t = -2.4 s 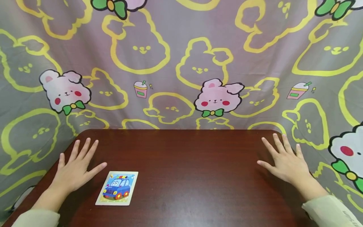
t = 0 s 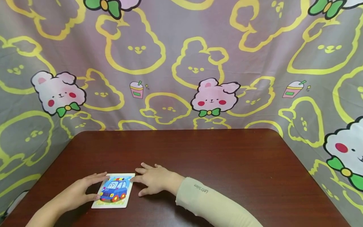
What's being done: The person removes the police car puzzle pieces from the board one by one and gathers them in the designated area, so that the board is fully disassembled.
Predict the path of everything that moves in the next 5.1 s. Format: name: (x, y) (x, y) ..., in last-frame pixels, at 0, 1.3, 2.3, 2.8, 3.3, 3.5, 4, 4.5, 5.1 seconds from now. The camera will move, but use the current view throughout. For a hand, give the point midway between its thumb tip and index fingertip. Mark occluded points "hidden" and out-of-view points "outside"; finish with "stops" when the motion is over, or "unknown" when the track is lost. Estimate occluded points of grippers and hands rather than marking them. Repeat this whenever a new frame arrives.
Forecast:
white wooden puzzle board: (113, 190) (135, 187) (160, 181) (170, 181) (182, 183) (185, 184) (187, 185) stops
left hand: (106, 189) (126, 189) (148, 184) (158, 183) (169, 184) (172, 185) (174, 185) unknown
right hand: (132, 189) (151, 185) (174, 182) (183, 181) (194, 182) (197, 183) (197, 181) (182, 179) (179, 178)

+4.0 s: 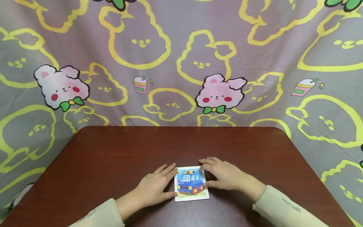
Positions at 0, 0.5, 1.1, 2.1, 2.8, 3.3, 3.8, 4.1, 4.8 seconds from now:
light blue corner puzzle piece with yellow mark: (181, 173) (181, 173) (181, 173) (181, 173) (180, 172) (180, 172) (179, 171) (184, 169) (207, 160)
right hand: (201, 179) (185, 176) (182, 176) (182, 175) (183, 172) (182, 172) (180, 169) (184, 165) (207, 157)

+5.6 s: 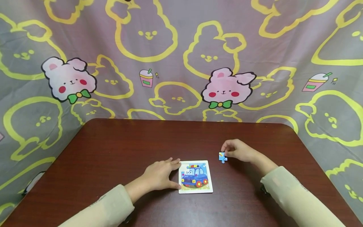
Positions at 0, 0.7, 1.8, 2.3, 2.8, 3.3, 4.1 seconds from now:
right hand: (223, 154) (214, 155) (190, 172) (190, 171) (189, 171) (192, 165) (191, 165)

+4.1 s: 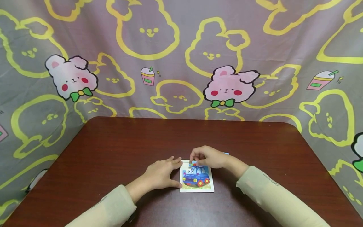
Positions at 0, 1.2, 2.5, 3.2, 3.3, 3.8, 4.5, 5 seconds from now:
puzzle piece with red and yellow siren lights: (194, 164) (218, 155) (238, 155) stops
right hand: (193, 164) (216, 154) (237, 154) (230, 152) (226, 153) (205, 164) (202, 171) (202, 171)

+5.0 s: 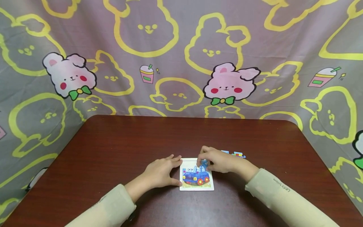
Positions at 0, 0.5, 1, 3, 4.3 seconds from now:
light blue corner puzzle piece with white star: (204, 164) (204, 163) (203, 163) (243, 160) (252, 156)
right hand: (202, 170) (200, 165) (200, 163) (240, 157) (249, 153)

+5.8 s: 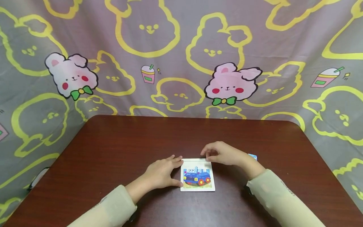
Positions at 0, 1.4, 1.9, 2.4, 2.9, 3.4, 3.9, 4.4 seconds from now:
dark blue puzzle piece with car eye and headlight: (188, 173) (188, 173) (188, 174) (188, 174) (188, 173) (188, 175) (191, 174) (199, 172)
right hand: (204, 159) (191, 173) (192, 173) (192, 173) (191, 172) (190, 174) (193, 171) (201, 170)

